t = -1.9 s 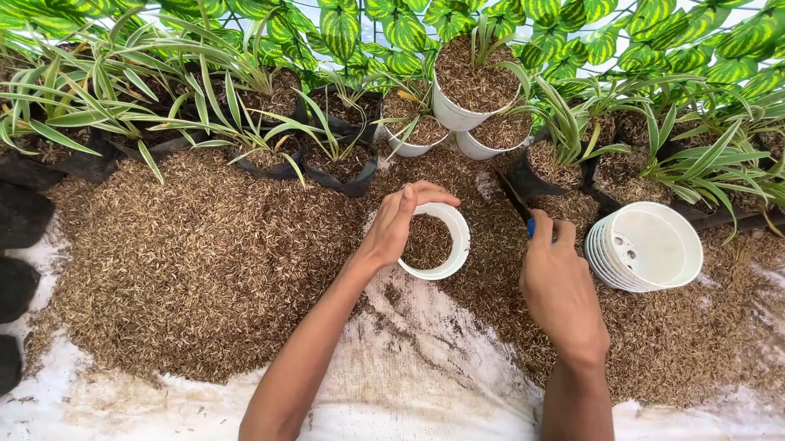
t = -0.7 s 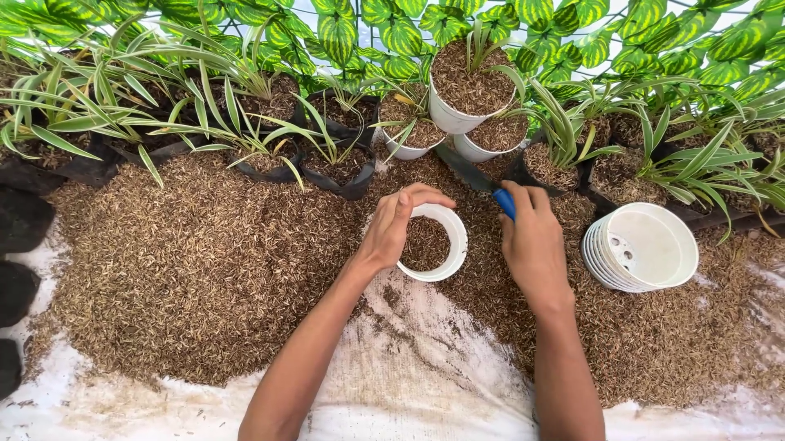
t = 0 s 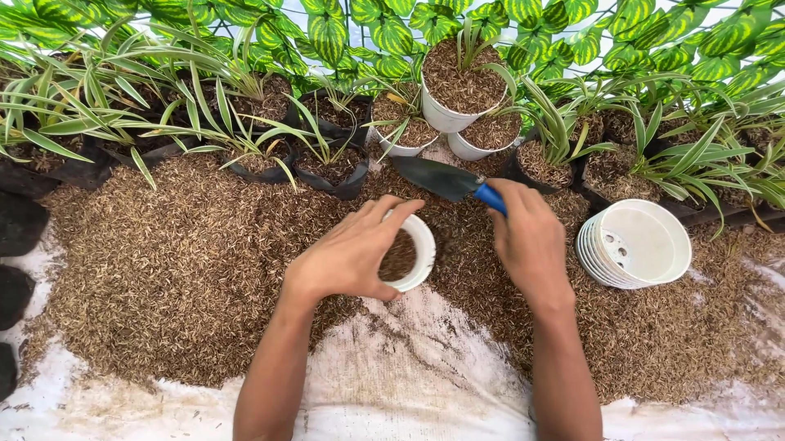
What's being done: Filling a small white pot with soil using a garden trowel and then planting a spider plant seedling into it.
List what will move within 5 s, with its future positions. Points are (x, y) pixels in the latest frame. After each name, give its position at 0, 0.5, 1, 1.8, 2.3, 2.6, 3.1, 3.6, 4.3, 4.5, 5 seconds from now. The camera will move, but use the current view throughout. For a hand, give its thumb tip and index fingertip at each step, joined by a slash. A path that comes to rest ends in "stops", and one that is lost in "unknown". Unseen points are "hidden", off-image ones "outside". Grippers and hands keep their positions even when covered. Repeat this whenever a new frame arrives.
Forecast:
small white plastic pot: (397, 251) (358, 229) (349, 213) (349, 216) (350, 217) (351, 217) (352, 220) (356, 222) (407, 253) (412, 240) (414, 240)
garden trowel with blue handle: (461, 185) (474, 206) (407, 221) (446, 243) (458, 253) (473, 290) (493, 287) (474, 279) (531, 211) (539, 211) (521, 206)
left hand: (387, 298)/(411, 206) (355, 286)/(367, 179) (361, 263)/(350, 157) (357, 264)/(353, 162) (359, 268)/(357, 165) (360, 266)/(358, 166) (359, 270)/(361, 168) (361, 271)/(364, 170) (411, 297)/(419, 215) (425, 279)/(421, 195) (416, 291)/(422, 196)
right hand: (496, 208)/(489, 182) (511, 232)/(495, 205) (419, 244)/(424, 224) (460, 275)/(469, 257) (483, 294)/(484, 267) (516, 317)/(500, 292) (539, 316)/(522, 290) (516, 311)/(499, 282) (543, 247)/(556, 217) (553, 248)/(581, 216) (534, 230)/(551, 218)

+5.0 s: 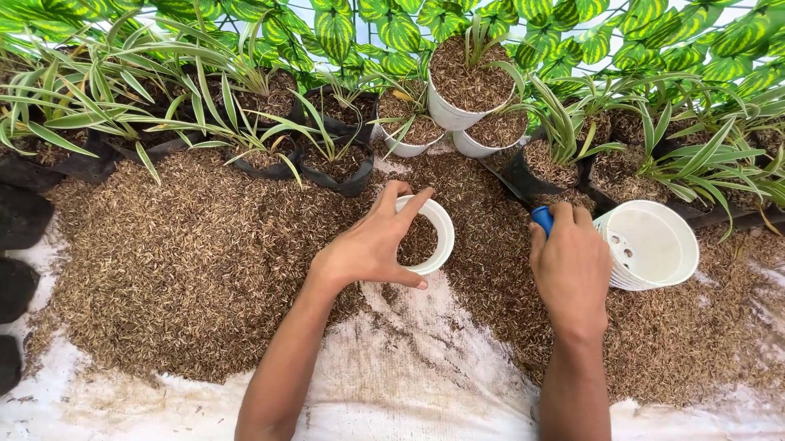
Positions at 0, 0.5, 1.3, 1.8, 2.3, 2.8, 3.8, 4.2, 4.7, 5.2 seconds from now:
garden trowel with blue handle: (525, 202) (526, 210) (531, 217) (525, 218) (542, 215) (541, 206) (527, 213) (517, 216) (521, 222) (534, 217)
left hand: (418, 286)/(425, 191) (431, 273)/(428, 178) (418, 284)/(423, 175) (420, 274)/(424, 176) (419, 277)/(419, 171) stops
right hand: (538, 226)/(555, 214) (540, 226)/(557, 224) (541, 231)/(567, 214) (539, 223)/(554, 211) (559, 223)/(578, 218) (562, 232)/(572, 207) (541, 234)/(564, 235) (542, 234)/(550, 231) (535, 231)/(551, 241) (551, 227)/(567, 233)

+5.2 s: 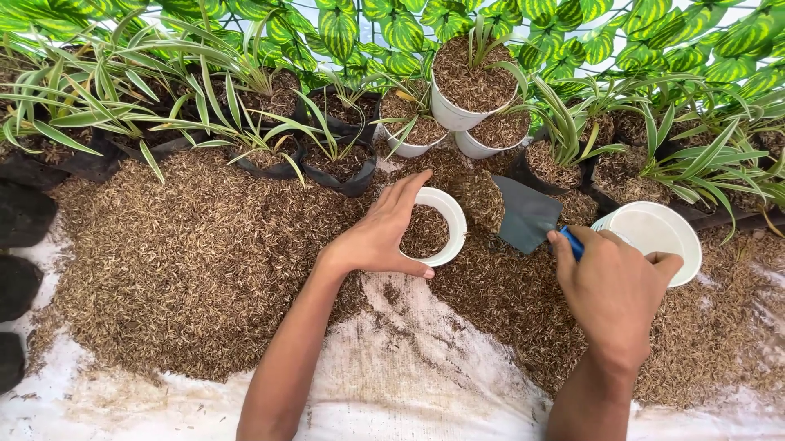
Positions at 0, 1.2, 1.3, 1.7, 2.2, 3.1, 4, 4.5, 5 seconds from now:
garden trowel with blue handle: (538, 222) (494, 216) (490, 218) (488, 228) (487, 226) (466, 239) (487, 226) (464, 235) (475, 233)
right hand: (556, 232)/(572, 238) (480, 213)/(468, 207) (477, 217)/(466, 209) (473, 228)/(469, 225) (476, 224)/(480, 226) (445, 238)/(447, 235) (467, 218)/(470, 219) (459, 227)/(451, 223) (463, 225)/(464, 227)

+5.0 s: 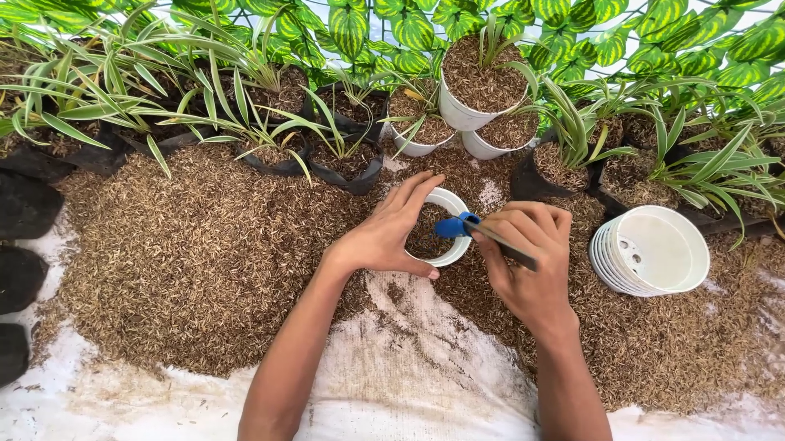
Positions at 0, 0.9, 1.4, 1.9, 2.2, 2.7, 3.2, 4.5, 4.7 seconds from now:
small white plastic pot: (434, 228) (435, 228) (435, 228) (435, 228) (438, 229) (437, 228) (437, 229) (418, 208) (419, 205)
garden trowel with blue handle: (485, 234) (490, 228) (486, 237) (537, 211) (617, 176) (573, 342) (552, 370) (541, 369) (505, 338)
left hand: (436, 281)/(441, 175) (436, 280)/(441, 177) (437, 280)/(442, 178) (436, 278)/(442, 180) (429, 281)/(442, 180) (429, 284)/(442, 180) (430, 282)/(442, 180) (413, 263)/(423, 151) (411, 263)/(424, 149)
right hand: (473, 225)/(473, 228) (474, 221)/(479, 229) (467, 228)/(468, 230) (502, 219)/(495, 208) (618, 213)/(611, 217) (585, 380)/(600, 362) (570, 393)/(571, 385) (572, 395)/(564, 378) (531, 362)/(522, 344)

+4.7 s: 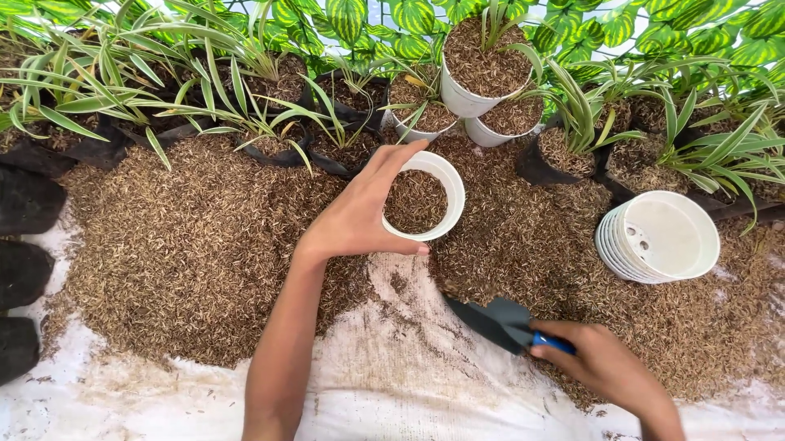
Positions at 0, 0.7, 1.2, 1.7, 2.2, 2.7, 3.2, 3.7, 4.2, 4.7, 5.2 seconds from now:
small white plastic pot: (422, 196) (410, 176) (405, 170) (406, 174) (431, 232) (436, 220) (441, 219) (441, 218) (444, 227) stops
garden trowel with blue handle: (510, 330) (522, 272) (434, 290) (468, 243) (554, 218) (554, 209) (544, 201) (544, 214) (540, 216) (555, 216) (552, 197)
left hand: (415, 255)/(426, 139) (425, 235)/(403, 119) (422, 229)/(396, 116) (426, 234)/(398, 118) (413, 286)/(436, 188) (441, 277)/(436, 172) (444, 267)/(440, 171) (444, 267)/(441, 169) (434, 280)/(444, 179) stops
right hand: (537, 353)/(528, 335) (537, 306)/(523, 309) (452, 320)/(457, 300) (479, 263)/(478, 273) (574, 247)/(596, 227) (575, 239)/(580, 207) (571, 221)/(572, 200) (569, 219)/(576, 209) (559, 221)/(566, 214) (575, 221)/(582, 214) (563, 220)/(585, 197)

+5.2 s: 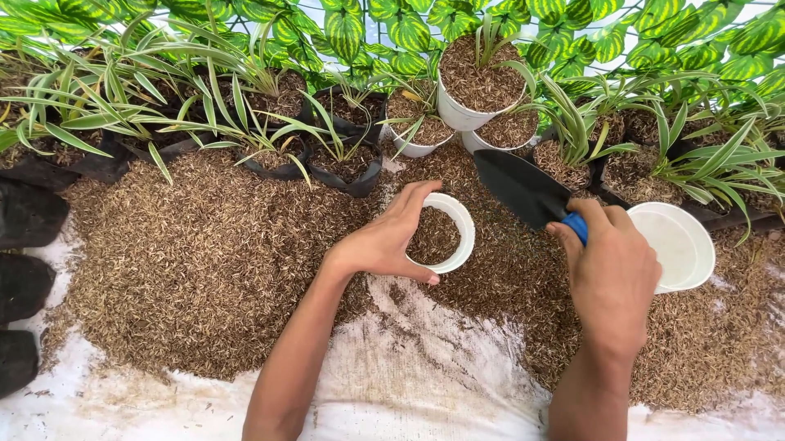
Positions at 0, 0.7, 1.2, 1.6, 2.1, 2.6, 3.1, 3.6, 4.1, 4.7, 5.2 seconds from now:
garden trowel with blue handle: (543, 203) (509, 204) (533, 211) (525, 216) (539, 216) (532, 218) (546, 219) (540, 216) (509, 215) (500, 201) (469, 187)
right hand: (554, 226)/(576, 203) (550, 233)/(524, 211) (566, 242)/(553, 210) (539, 246)/(550, 220) (564, 225)/(562, 200) (551, 225)/(556, 207) (567, 230)/(578, 217) (557, 242)/(567, 213) (529, 248)/(527, 220) (528, 223)/(525, 198) (502, 206)/(495, 190)

